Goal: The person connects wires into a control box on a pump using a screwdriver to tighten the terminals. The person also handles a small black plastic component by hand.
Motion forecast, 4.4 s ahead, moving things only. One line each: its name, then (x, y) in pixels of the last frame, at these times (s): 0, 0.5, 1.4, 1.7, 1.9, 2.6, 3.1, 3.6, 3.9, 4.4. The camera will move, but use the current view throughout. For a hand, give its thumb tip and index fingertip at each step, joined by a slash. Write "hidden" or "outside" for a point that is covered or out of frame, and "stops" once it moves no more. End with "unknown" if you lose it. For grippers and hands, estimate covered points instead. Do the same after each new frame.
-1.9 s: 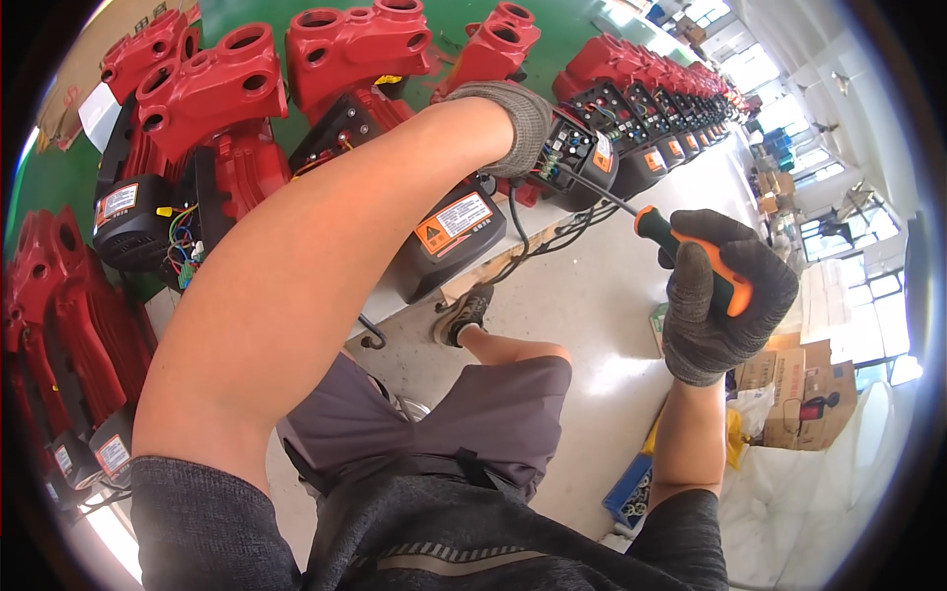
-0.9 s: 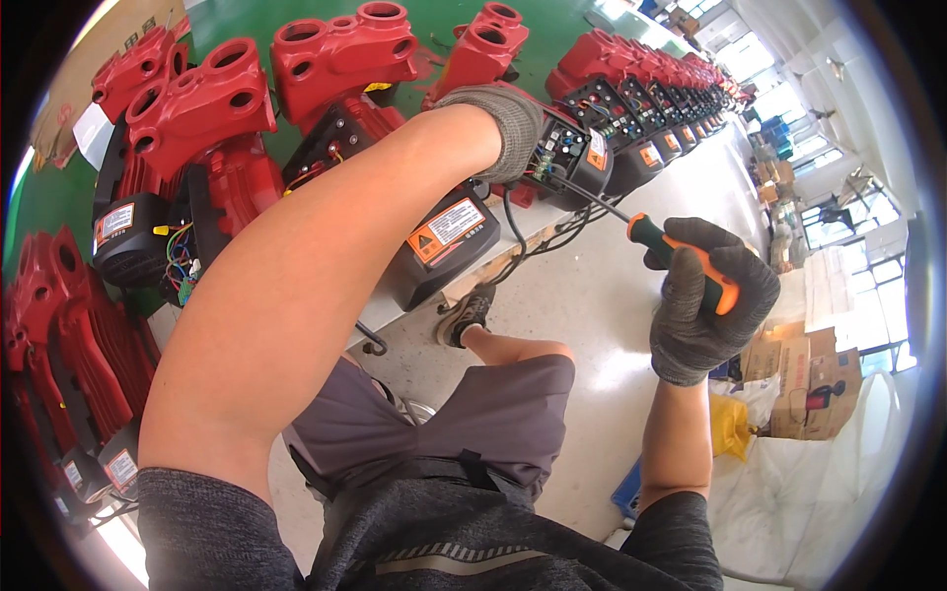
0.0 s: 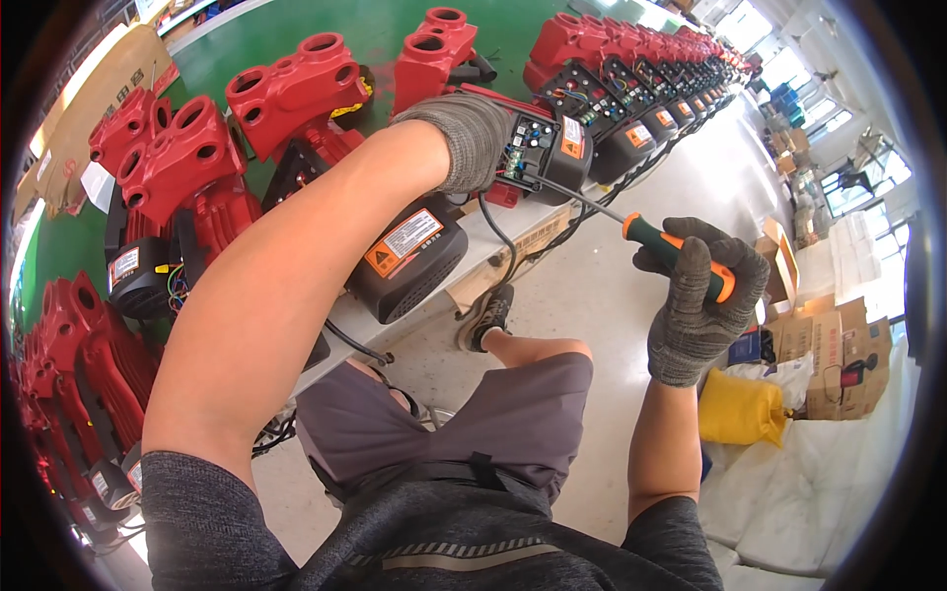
orange and green screwdriver: (632, 226) (631, 228) (624, 229) (620, 228) (620, 225) (615, 224) stops
left hand: (471, 169)/(464, 163) (478, 162)/(467, 162) (483, 167)/(467, 162) (480, 166)/(473, 160) (483, 164)/(478, 160) (490, 162)/(480, 159) (492, 160)/(482, 154) (494, 159)/(486, 157) stops
right hand: (690, 239)/(719, 244) (684, 243)/(714, 247) (672, 252)/(698, 250) (654, 253)/(698, 250) (667, 251)/(696, 244) (648, 249)/(692, 236) (662, 236)/(694, 229) (657, 236)/(690, 227) (646, 238)/(689, 225) (660, 234)/(690, 223)

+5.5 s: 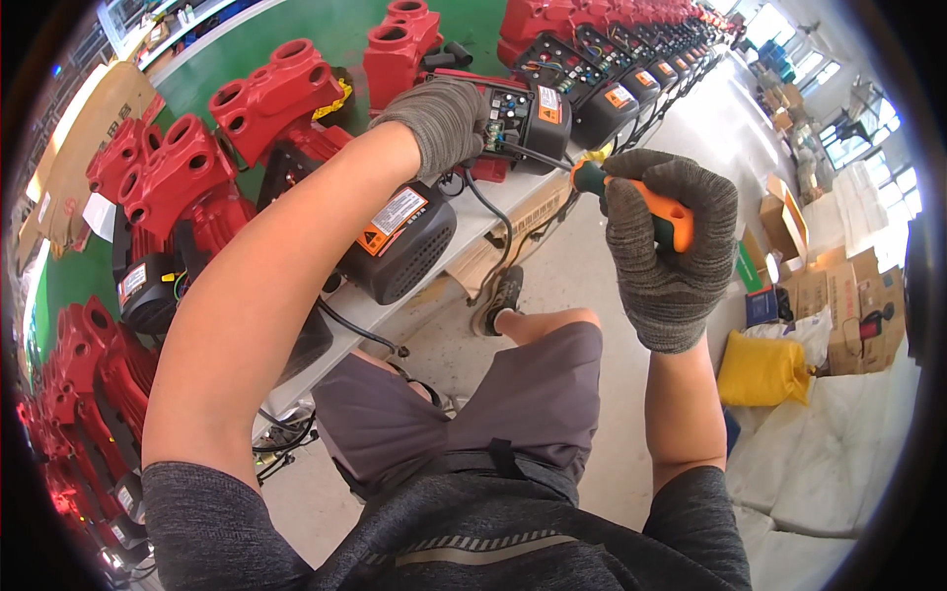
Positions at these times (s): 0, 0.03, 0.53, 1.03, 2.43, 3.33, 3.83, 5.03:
orange and green screwdriver: (584, 176) (584, 175) (574, 177) (573, 181) (518, 189) (538, 166) (526, 173) (558, 154)
left hand: (473, 141)/(471, 133) (473, 142)/(471, 134) (474, 139)/(471, 136) (479, 139)/(472, 133) (483, 137)/(480, 128) (488, 130)/(485, 126) (489, 125)/(488, 120) (489, 121)/(487, 116)
right hand: (604, 194)/(648, 171) (603, 195)/(647, 172) (578, 208)/(632, 181) (583, 209)/(632, 191) (569, 269)/(545, 213) (580, 207)/(572, 170) (557, 200)/(552, 172) (596, 175)/(600, 176)

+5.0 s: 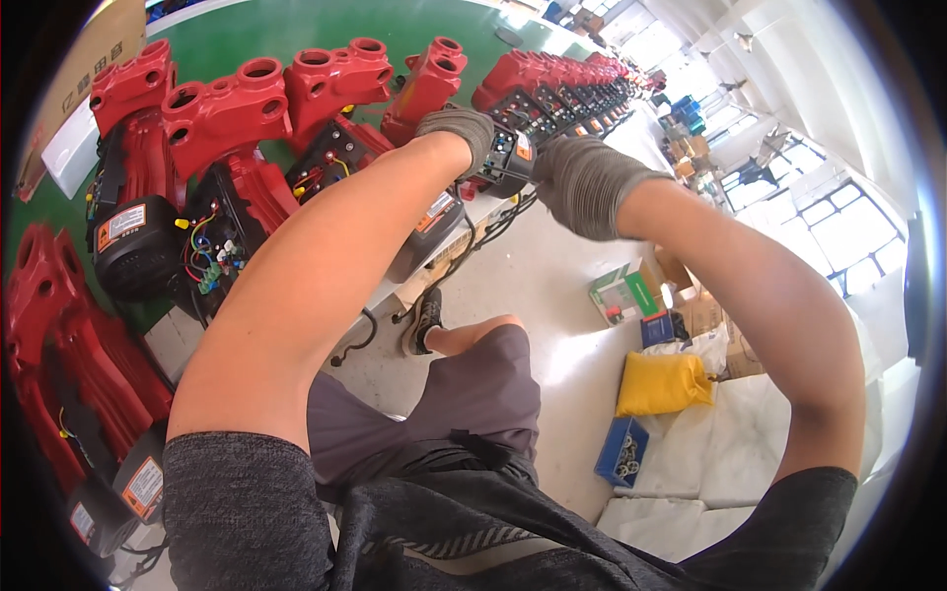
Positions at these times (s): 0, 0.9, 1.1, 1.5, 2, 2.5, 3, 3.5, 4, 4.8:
orange and green screwdriver: (536, 182) (547, 204) (549, 197) (555, 315) (514, 341) (515, 344) (511, 348) (565, 291) (574, 213) (568, 209)
left hand: (464, 151)/(459, 147) (463, 153)/(455, 147) (460, 161)/(453, 153) (455, 167)/(451, 161) (444, 168)/(439, 159) (444, 167)/(439, 159) (443, 168)/(436, 158) (446, 167)/(440, 159) (462, 167)/(455, 165) (461, 165)/(455, 167)
right hand: (563, 198)/(562, 200) (540, 209)/(531, 203) (565, 232)/(546, 215) (564, 330)/(553, 306) (520, 352)/(506, 329) (520, 353)/(506, 333) (516, 357)/(504, 338) (575, 322)/(579, 295) (594, 247)/(603, 222) (586, 241)/(592, 213)

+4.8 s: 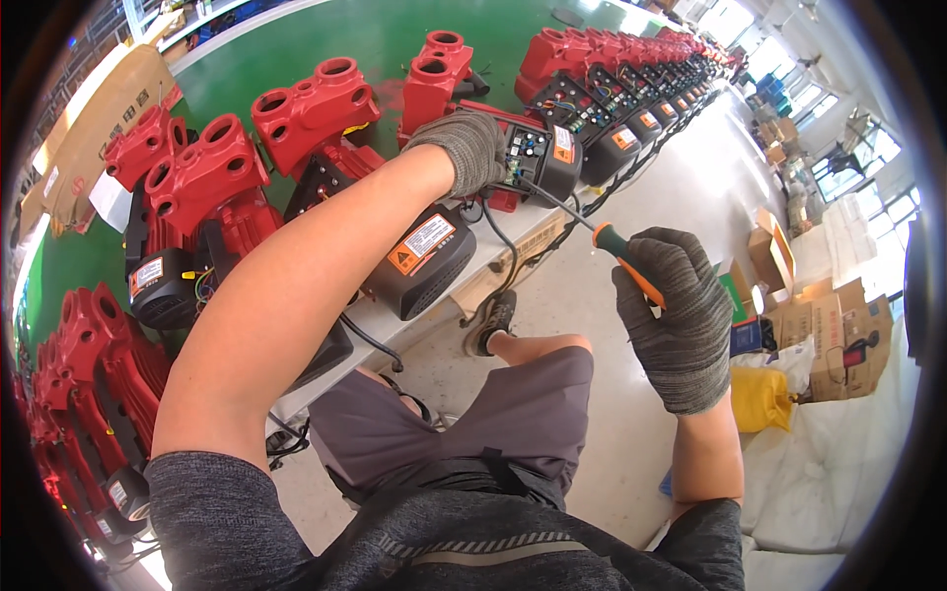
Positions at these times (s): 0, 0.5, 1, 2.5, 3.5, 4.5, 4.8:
orange and green screwdriver: (602, 235) (596, 237) (549, 214) (603, 341) (570, 367) (576, 377) (571, 379)
left hand: (496, 172)/(491, 174) (494, 172)/(490, 173) (496, 173)/(487, 165) (486, 173)/(478, 170) (471, 170)/(466, 135) (465, 170)/(472, 155) (472, 170)/(477, 154)
right hand: (627, 276)/(632, 242) (617, 281)/(622, 244) (588, 274)/(559, 243) (626, 371)/(619, 346) (554, 382)/(542, 391) (557, 391)/(547, 398) (554, 392)/(546, 399)

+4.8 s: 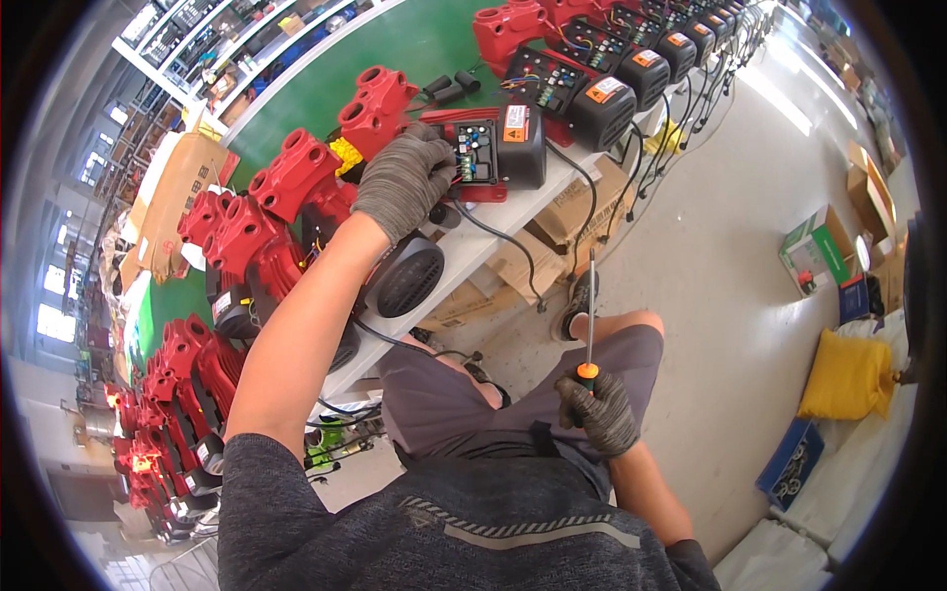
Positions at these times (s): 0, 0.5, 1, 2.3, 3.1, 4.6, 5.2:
orange and green screwdriver: (587, 368) (580, 338) (444, 171) (413, 163) (416, 161) (413, 163) (455, 163)
bunch of thin colored wires: (453, 167) (434, 166) (430, 166) (453, 178) (451, 176) (452, 174) (456, 169)
left hand: (447, 174)/(449, 158) (379, 154)/(401, 125) (413, 169)/(411, 153) (447, 172)/(464, 158) (445, 171)/(455, 157) stops
right hand: (564, 382)/(561, 389) (559, 353)/(557, 357) (442, 181)/(446, 175) (462, 166)/(459, 151) (463, 160)/(464, 148) (467, 162)/(466, 143) (474, 151)/(484, 164)

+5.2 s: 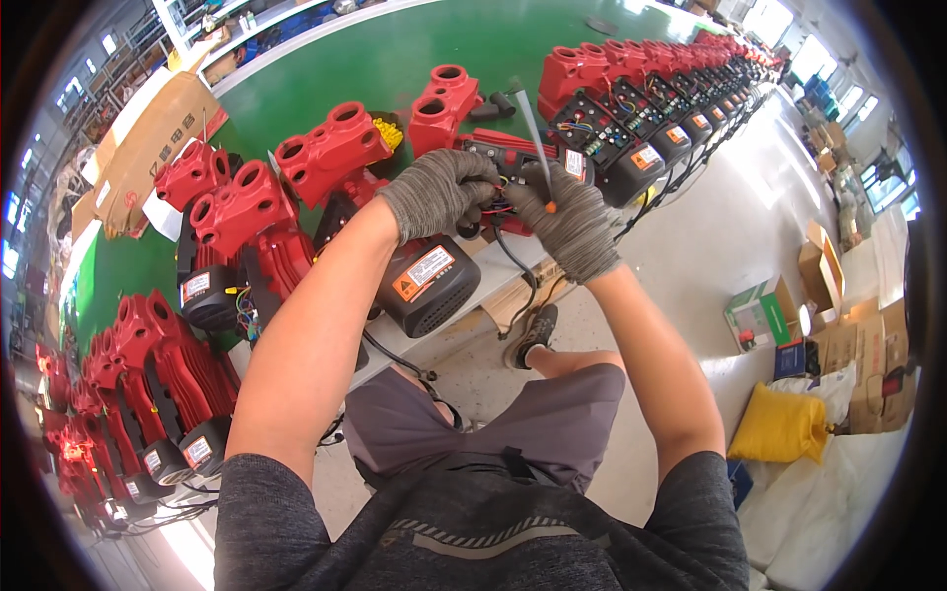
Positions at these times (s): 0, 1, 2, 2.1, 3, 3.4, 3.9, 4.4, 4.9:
orange and green screwdriver: (550, 202) (502, 187) (434, 114) (413, 139) stops
small yellow wire connector cap: hidden hidden hidden hidden hidden (376, 79) (539, 182) (539, 244) (523, 198)
bunch of thin colored wires: (499, 195) (493, 205) (513, 212) (519, 211) (552, 202) (548, 209) (507, 199) stops
left hand: (488, 192)/(495, 187) (485, 190)/(497, 184) (498, 212)/(503, 203) (495, 217)/(504, 206) (535, 204)/(529, 208) (522, 216)/(526, 210) (495, 196)/(497, 190) stops
right hand: (524, 184)/(524, 197) (512, 202)/(508, 182) (483, 131)/(471, 122) (455, 106)/(443, 95) (404, 139)/(405, 137) (392, 82)/(379, 81) (547, 183)/(541, 164) (543, 245)/(536, 230) (527, 201)/(530, 194)

